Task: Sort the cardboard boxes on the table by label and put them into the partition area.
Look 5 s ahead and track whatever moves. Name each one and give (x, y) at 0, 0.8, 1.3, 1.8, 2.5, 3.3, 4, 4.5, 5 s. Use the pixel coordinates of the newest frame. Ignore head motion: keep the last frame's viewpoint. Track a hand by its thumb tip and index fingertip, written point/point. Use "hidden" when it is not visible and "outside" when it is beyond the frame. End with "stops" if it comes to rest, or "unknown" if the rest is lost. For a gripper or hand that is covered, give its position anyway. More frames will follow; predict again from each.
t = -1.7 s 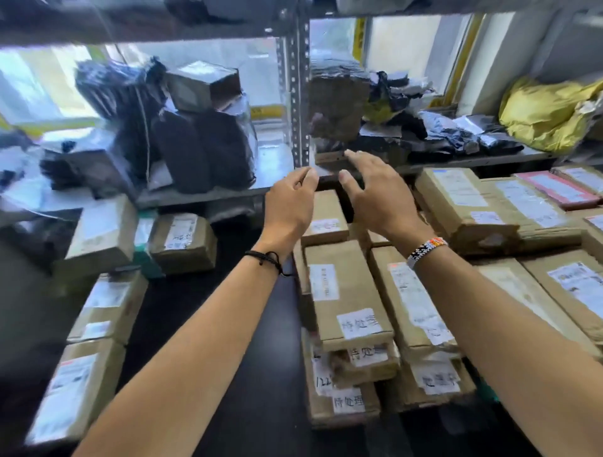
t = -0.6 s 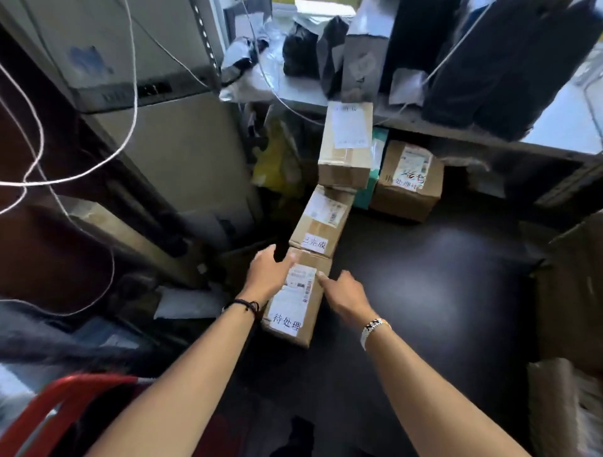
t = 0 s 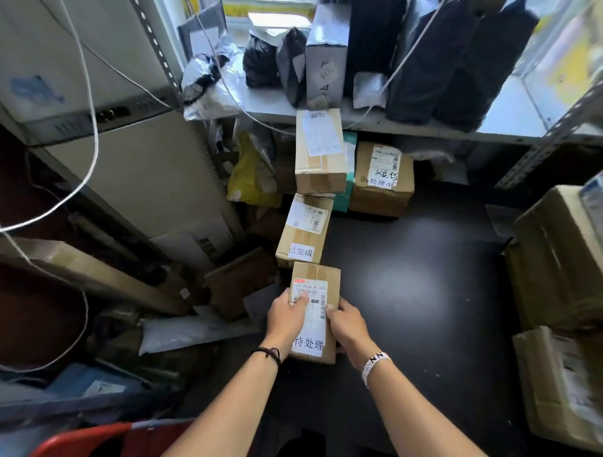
brown cardboard box labeled 待处理: (314, 311) (521, 283) outside outside outside stops
long cardboard box labeled 处理中: (320, 150) (320, 150) (320, 150) (320, 150) (320, 150) (320, 150) (320, 150) (320, 150) (336, 150)
left hand: (306, 293)/(311, 293) (524, 263)/(519, 259) outside outside outside outside/(590, 220) outside (515, 173)/(486, 188) (330, 155)/(311, 149)
right hand: (330, 304)/(322, 299) (572, 277)/(547, 268) outside outside outside outside outside (572, 225)/(587, 202) (370, 165)/(381, 161)

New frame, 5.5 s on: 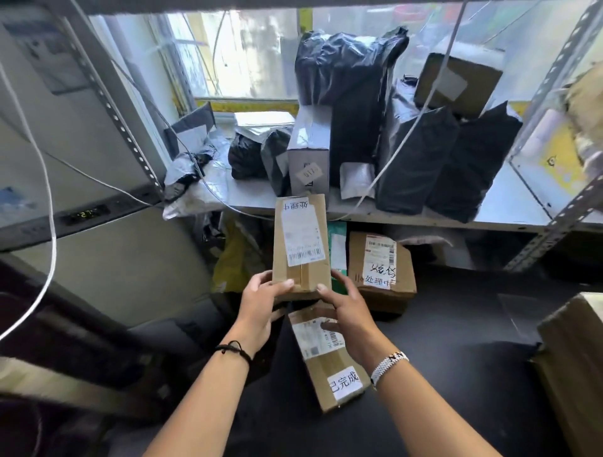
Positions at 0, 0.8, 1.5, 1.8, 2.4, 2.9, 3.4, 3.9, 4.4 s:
long cardboard box labeled 处理中: (302, 245) (394, 255) outside outside hidden outside outside outside outside
left hand: (291, 283)/(282, 272) (357, 143)/(338, 103) outside outside unknown
right hand: (318, 286)/(328, 270) (525, 312)/(483, 265) outside outside unknown

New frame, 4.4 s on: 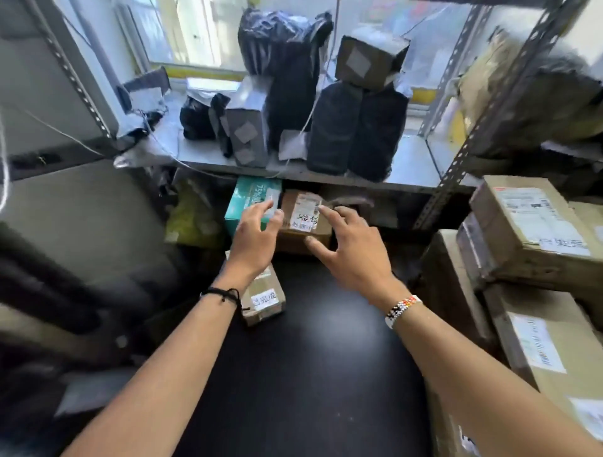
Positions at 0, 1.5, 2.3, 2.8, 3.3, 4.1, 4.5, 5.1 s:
small cardboard box labeled 已完成: (261, 292) (332, 228) (588, 164) outside outside outside outside outside
left hand: (281, 210)/(274, 202) (310, 235)/(305, 223) (487, 186)/(486, 143) outside outside outside outside outside
right hand: (312, 236)/(325, 204) (320, 275)/(363, 226) (465, 253)/outside outside outside outside outside outside

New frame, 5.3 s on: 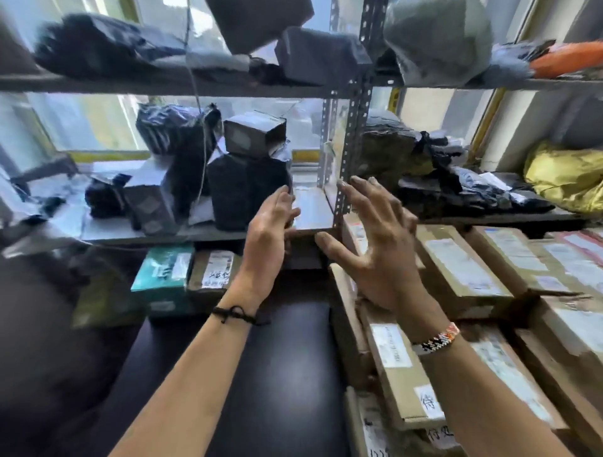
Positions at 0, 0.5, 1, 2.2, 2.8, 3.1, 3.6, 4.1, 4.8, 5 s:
squarish cardboard box with handwriting, labeled 处理中: (215, 276) (215, 276) (211, 280) (242, 244) (388, 162) (447, 182) (444, 207) (426, 229) (430, 230) (432, 218)
left hand: (290, 196)/(294, 185) (182, 233)/(186, 233) (195, 268)/(198, 259) (207, 235)/(217, 237) (347, 127)/(346, 149) (431, 146)/(429, 171) (440, 181)/(441, 199) (424, 201)/(421, 217) (424, 185)/(403, 192) (418, 180)/(396, 186)
right hand: (328, 233)/(344, 184) (210, 256)/(231, 240) (220, 289)/(229, 280) (263, 250)/(269, 231) (443, 143)/(426, 148) (525, 153)/(500, 162) (515, 181)/(492, 191) (486, 207)/(473, 219) (504, 192)/(498, 195) (492, 192)/(499, 181)

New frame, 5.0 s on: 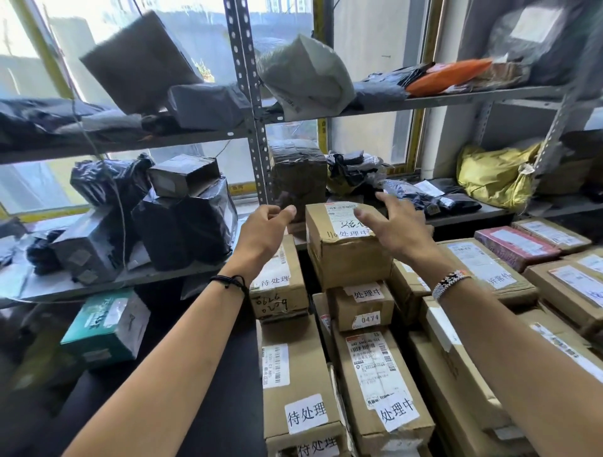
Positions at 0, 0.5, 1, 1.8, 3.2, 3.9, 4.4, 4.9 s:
teal and blue printed box: (106, 327) (106, 327) (106, 327) (106, 327) (95, 334) (76, 383) (94, 404) (87, 353)
left hand: (291, 203)/(284, 210) (186, 230)/(192, 229) (30, 355)/(58, 330) outside/(14, 370) (63, 359)/(62, 352) (22, 407)/(52, 394) (61, 411)/(77, 405) (40, 370)/(69, 361)
right hand: (358, 205)/(377, 193) (211, 232)/(224, 209) (65, 359)/(77, 335) (51, 367)/(71, 348) (99, 349)/(115, 335) (96, 359)/(97, 362) (95, 393)/(120, 388) (86, 350)/(87, 349)

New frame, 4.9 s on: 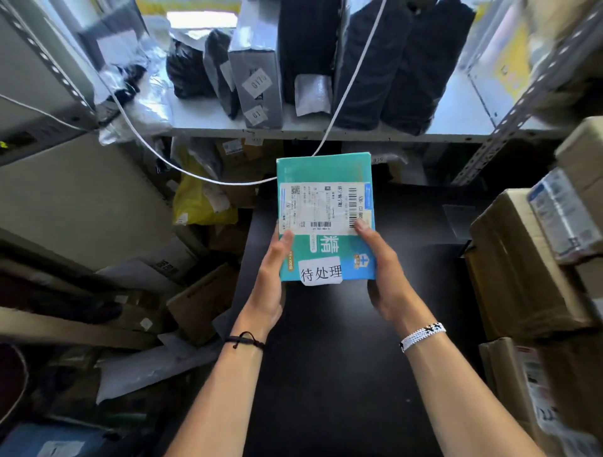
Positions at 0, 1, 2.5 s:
teal and blue printed box: (326, 218) hidden outside

